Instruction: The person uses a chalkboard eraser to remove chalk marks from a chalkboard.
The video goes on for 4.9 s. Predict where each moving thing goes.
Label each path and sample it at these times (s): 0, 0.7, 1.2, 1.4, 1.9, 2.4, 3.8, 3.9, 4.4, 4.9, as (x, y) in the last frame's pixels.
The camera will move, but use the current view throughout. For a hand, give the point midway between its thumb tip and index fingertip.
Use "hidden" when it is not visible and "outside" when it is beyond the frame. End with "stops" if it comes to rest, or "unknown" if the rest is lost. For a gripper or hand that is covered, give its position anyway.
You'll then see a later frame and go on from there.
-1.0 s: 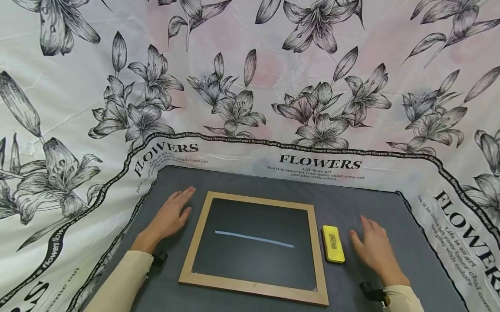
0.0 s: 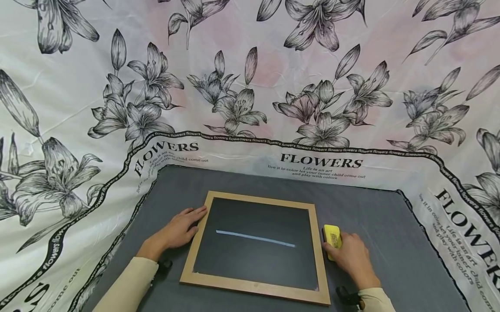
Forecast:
yellow chalkboard eraser: (333, 243) (325, 233) (304, 237) (301, 238) (299, 239) (289, 239) (249, 232) (246, 231) (235, 229) (224, 229)
right hand: (336, 238) (328, 228) (308, 234) (305, 237) (301, 240) (291, 239) (251, 232) (249, 231) (237, 228) (228, 227)

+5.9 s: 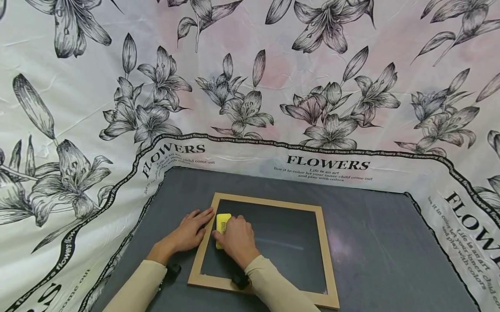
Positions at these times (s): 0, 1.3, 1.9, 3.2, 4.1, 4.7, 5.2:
yellow chalkboard eraser: (223, 231) (250, 233) (275, 237) (311, 243) (301, 242) (286, 240) (271, 239)
right hand: (227, 228) (254, 230) (278, 235) (313, 241) (304, 242) (289, 239) (274, 237)

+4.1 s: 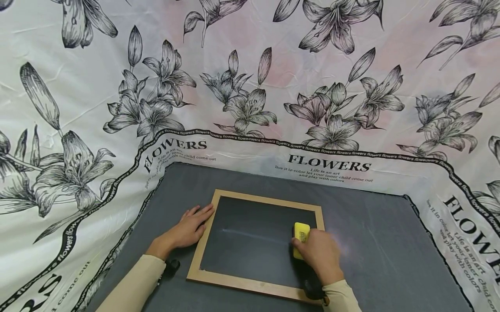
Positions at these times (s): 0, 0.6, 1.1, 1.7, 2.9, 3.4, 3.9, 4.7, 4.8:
yellow chalkboard eraser: (301, 241) (286, 239) (271, 237) (258, 235) (235, 231) (228, 230) stops
right hand: (304, 241) (289, 237) (274, 236) (261, 234) (237, 230) (230, 229) (226, 228) (229, 223) (230, 223)

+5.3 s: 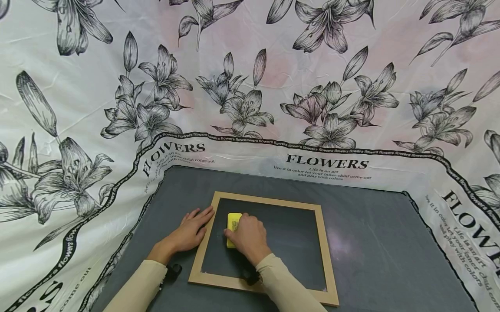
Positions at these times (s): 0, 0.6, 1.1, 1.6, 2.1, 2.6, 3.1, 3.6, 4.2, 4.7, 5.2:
yellow chalkboard eraser: (234, 231) (245, 232) (257, 234) (270, 236) (281, 236) (294, 238) (306, 240) (310, 240) (308, 240) (301, 239) (289, 238)
right hand: (238, 225) (250, 226) (261, 227) (274, 229) (285, 232) (298, 234) (307, 236) (312, 237) (311, 237) (304, 237) (291, 237)

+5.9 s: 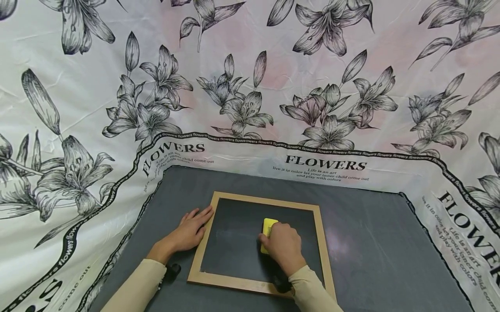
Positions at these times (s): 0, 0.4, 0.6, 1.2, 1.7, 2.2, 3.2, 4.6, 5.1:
yellow chalkboard eraser: (269, 236) (260, 236) (255, 235) (242, 233) (230, 233) (225, 232) (226, 232) (254, 235) (269, 236)
right hand: (271, 235) (260, 234) (256, 233) (242, 232) (231, 231) (225, 231) (227, 230) (257, 232) (273, 233)

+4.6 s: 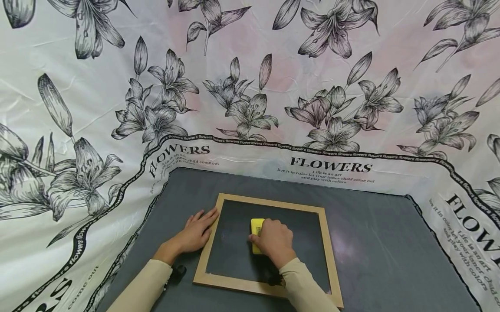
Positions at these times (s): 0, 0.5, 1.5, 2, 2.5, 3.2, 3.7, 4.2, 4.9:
yellow chalkboard eraser: (259, 237) (274, 237) (305, 243) (317, 246) (317, 246) (307, 244) (294, 241) (278, 239) (261, 236)
right hand: (262, 233) (278, 234) (308, 240) (319, 243) (319, 243) (310, 243) (297, 240) (280, 238) (262, 235)

